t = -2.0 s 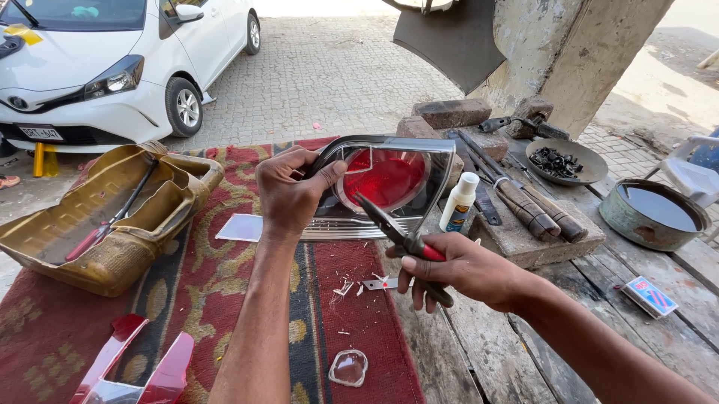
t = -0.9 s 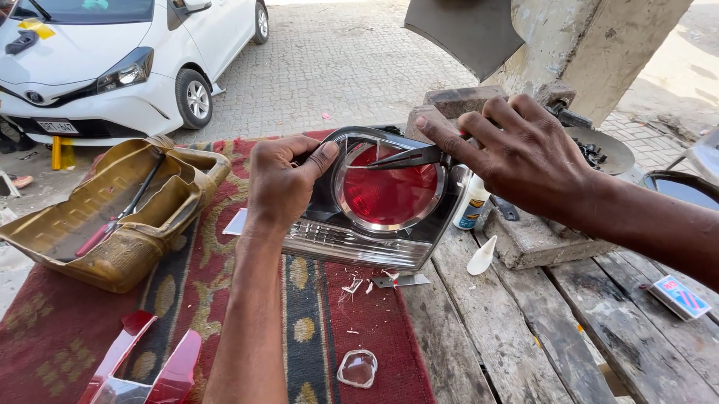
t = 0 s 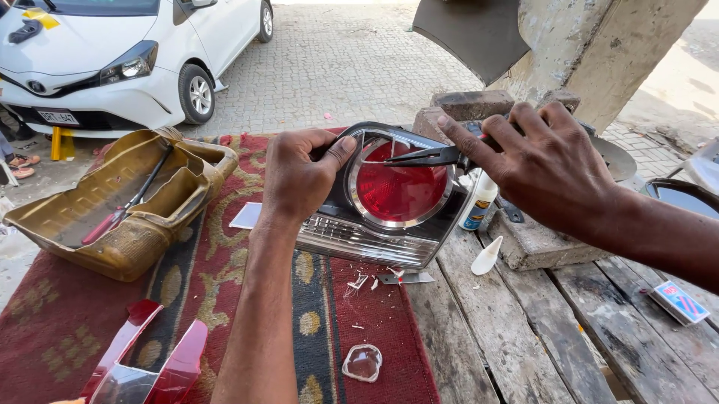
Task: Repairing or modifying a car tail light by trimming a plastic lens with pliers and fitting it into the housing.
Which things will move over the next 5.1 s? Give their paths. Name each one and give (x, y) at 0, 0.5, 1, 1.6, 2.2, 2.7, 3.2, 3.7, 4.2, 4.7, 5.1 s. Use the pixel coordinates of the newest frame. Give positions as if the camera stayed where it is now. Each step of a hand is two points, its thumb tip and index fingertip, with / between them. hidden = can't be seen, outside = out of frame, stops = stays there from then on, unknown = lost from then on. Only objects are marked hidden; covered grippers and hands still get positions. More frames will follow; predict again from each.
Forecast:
needle-nose pliers with red and grey handles: (452, 156) (461, 164) (448, 161) (434, 161) (441, 167) (437, 163) (440, 170) (441, 162) (444, 166) (449, 155) (446, 162)
left hand: (351, 140)/(329, 171) (352, 140)/(351, 153) (353, 140)/(331, 170) (351, 139)/(344, 162) (354, 138)/(340, 165) (354, 141)/(336, 168) (355, 138)/(338, 166) (358, 139)/(331, 168) (360, 140)/(334, 167) (356, 138)/(326, 169) (355, 139)/(337, 166)
right hand: (502, 144)/(445, 116) (470, 181)/(460, 126) (501, 152)/(446, 119) (477, 163)/(438, 124) (447, 179)/(440, 126) (485, 163)/(438, 127) (455, 181)/(441, 131) (482, 155)/(430, 121) (469, 171)/(439, 130) (502, 148)/(453, 115) (492, 155)/(445, 120)

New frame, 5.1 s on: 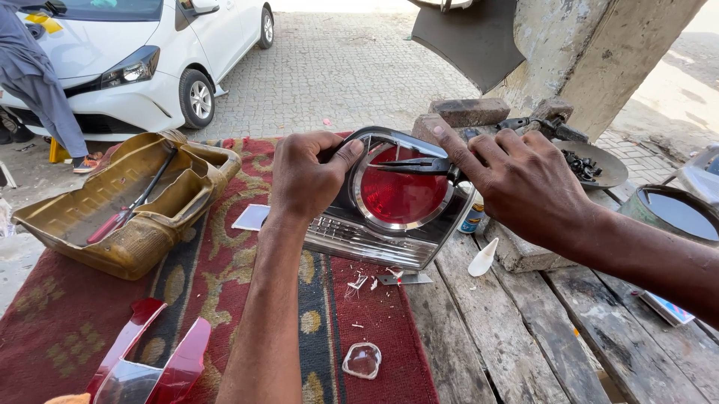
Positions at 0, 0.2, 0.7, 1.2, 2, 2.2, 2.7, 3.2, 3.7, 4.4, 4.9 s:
needle-nose pliers with red and grey handles: (444, 166) (444, 167) (447, 171) (439, 168) (443, 166) (452, 172) (453, 170) (452, 175) (451, 170) (452, 181) (456, 170)
left hand: (357, 144)/(339, 170) (358, 145)/(343, 170) (360, 143)/(350, 165) (359, 144)/(335, 173) (360, 144)/(351, 163) (366, 143)/(343, 172) (365, 144)/(343, 173) (363, 145)/(358, 163) (360, 146)/(357, 162) (352, 142)/(354, 149) (356, 141)/(353, 148)
right hand: (488, 161)/(443, 126) (487, 163)/(443, 128) (450, 190)/(449, 134) (482, 165)/(438, 131) (495, 163)/(444, 126) (501, 167)/(452, 131) (501, 166)/(457, 127) (499, 173)/(453, 136) (504, 165)/(449, 130) (458, 197)/(449, 151) (472, 189)/(467, 174)

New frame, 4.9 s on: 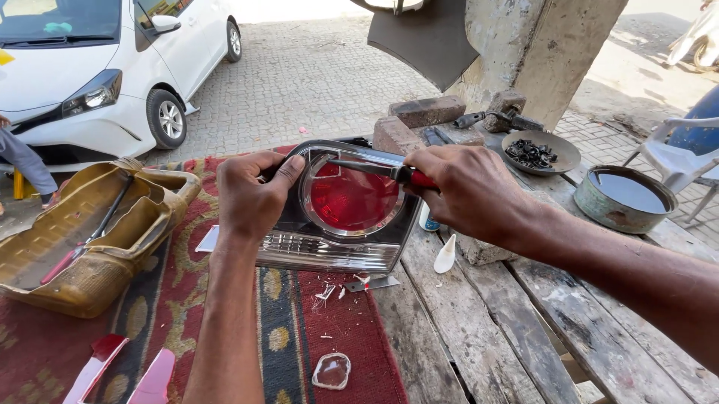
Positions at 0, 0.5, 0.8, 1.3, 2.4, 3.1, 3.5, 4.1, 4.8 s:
left hand: (301, 155)/(300, 162) (299, 156)/(299, 163) (298, 157)/(298, 163) (298, 154)/(300, 161) (308, 158)/(307, 169) (308, 160)/(307, 170) (306, 157)/(302, 178) (309, 159)/(307, 174) (306, 156)/(308, 161)
right hand: (419, 192)/(412, 177) (423, 172)/(394, 158) (432, 178)/(392, 160) (434, 168)/(405, 151) (448, 163)/(405, 150) (439, 176)/(396, 153) (407, 181)/(387, 154) (418, 188)/(388, 155) (414, 200)/(387, 167)

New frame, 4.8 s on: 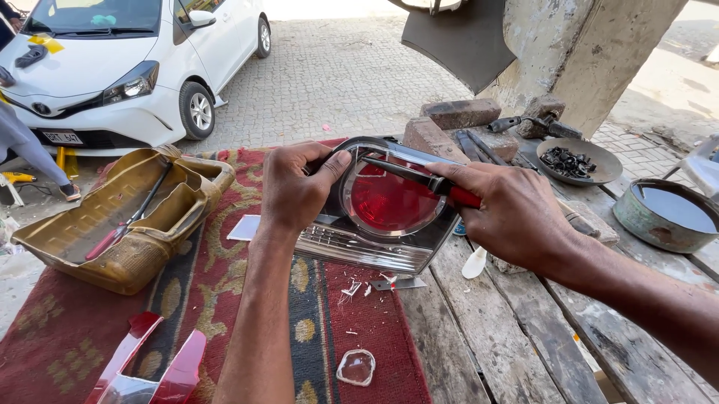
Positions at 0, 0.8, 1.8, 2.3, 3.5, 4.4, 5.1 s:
car tail light with round red lens: (377, 206) (358, 192) (360, 191) (361, 189) stops
needle-nose pliers with red and grey handles: (434, 183) (380, 187) (377, 188) (390, 181) (379, 192) stops
left hand: (346, 151)/(347, 157) (329, 142)/(324, 131) (332, 143)/(327, 130) (332, 141)/(328, 130) (332, 141)/(326, 127) (336, 142)/(331, 130) (339, 140)/(334, 125)
right hand: (451, 203)/(426, 168) (394, 213)/(381, 172) (372, 208)/(372, 172) (375, 196)/(382, 170) (371, 212)/(377, 180) (364, 213)/(373, 180) (374, 208)/(379, 178)

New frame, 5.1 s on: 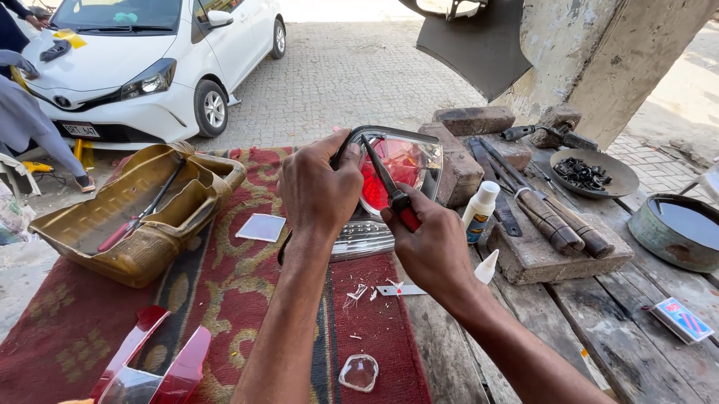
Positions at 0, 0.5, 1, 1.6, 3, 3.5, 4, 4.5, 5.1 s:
car tail light with round red lens: (376, 193) (375, 192) (377, 193) (377, 191) (393, 121) (321, 116) (323, 147) (363, 140) (387, 130)
needle-nose pliers with red and grey handles: (398, 199) (414, 184) (405, 209) (408, 201) (365, 313) stops
left hand: (354, 145)/(349, 130) (350, 145)/(344, 129) (350, 146)/(346, 131) (349, 147)/(347, 133) (263, 147)/(261, 158) (288, 148)/(313, 151) (259, 173)/(297, 187) (253, 170)/(288, 175) (277, 133)/(312, 123)
right hand: (385, 214)/(392, 185) (396, 196)/(399, 207) (400, 229)/(399, 191) (390, 214)/(392, 219) (376, 127)/(429, 66) (329, 169)/(347, 88) (335, 188)/(337, 120) (366, 184)/(396, 111) (420, 146)/(426, 136)

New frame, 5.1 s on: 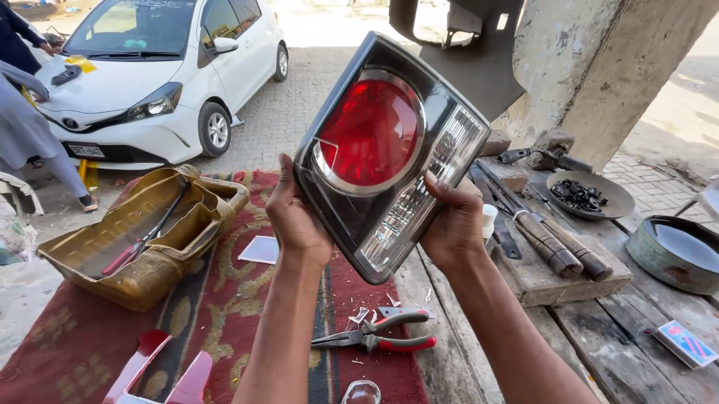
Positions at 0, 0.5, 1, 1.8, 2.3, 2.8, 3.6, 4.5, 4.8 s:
car tail light with round red lens: (388, 157) (379, 208) (375, 242) (396, 167) (394, 172) (383, 171) (401, 182) (386, 175) (386, 201)
left hand: (283, 159)/(316, 149) (348, 176)/(343, 162) (369, 228)/(362, 195) (351, 176)/(342, 194) (320, 158)/(260, 142) (321, 161)/(275, 127) (349, 174)/(308, 139) (338, 169)/(302, 145) (324, 160)/(291, 133)
right hand: (420, 173)/(425, 163) (443, 172)/(474, 148) (408, 208)/(431, 174) (410, 155)/(425, 162) (380, 162)/(392, 162) (363, 143)/(377, 154) (386, 169)/(399, 171) (353, 182)/(378, 158) (355, 193)/(371, 179)

